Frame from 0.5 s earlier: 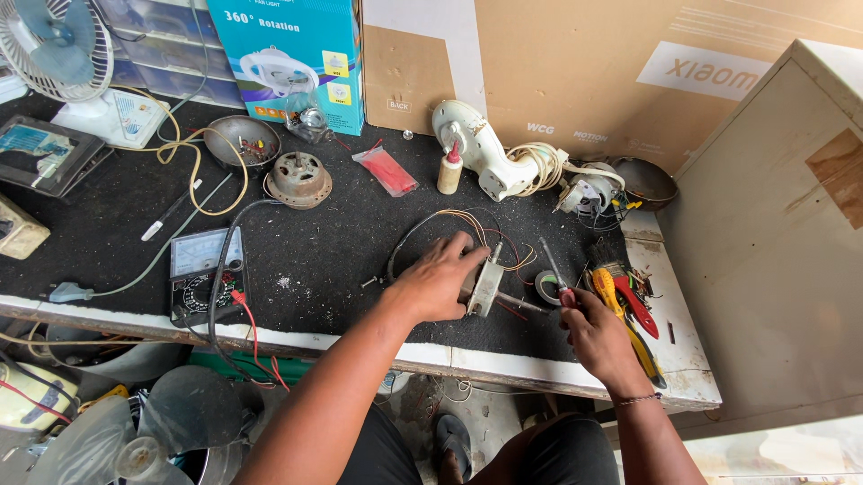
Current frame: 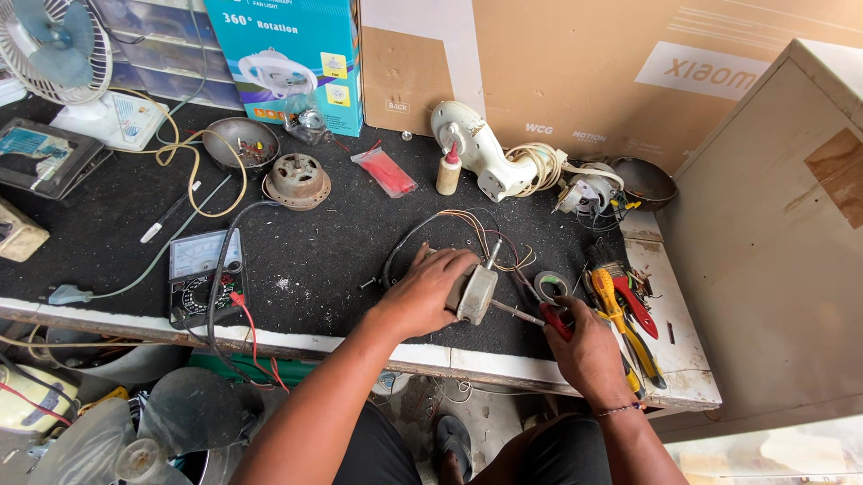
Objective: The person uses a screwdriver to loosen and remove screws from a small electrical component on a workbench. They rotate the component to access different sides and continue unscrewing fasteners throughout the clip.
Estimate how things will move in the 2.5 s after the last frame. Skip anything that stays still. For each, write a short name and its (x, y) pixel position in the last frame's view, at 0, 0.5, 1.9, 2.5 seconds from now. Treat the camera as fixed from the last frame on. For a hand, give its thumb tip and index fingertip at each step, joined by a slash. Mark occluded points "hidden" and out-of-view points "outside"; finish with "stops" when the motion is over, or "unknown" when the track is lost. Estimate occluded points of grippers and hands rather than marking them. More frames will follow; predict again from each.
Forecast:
red-handled screwdriver: (545, 311) (543, 316) (559, 338) (559, 338)
fan motor body with wires: (456, 287) (436, 290) stops
metal motor end cover with rotor shaft: (479, 294) (463, 295) (468, 294) (500, 294)
left hand: (451, 321)/(477, 259) (445, 318)/(447, 271) (444, 316)/(440, 270) (446, 308)/(437, 265)
right hand: (547, 331)/(557, 301) (526, 322)/(538, 281) (443, 322)/(483, 279) (477, 321)/(513, 279)

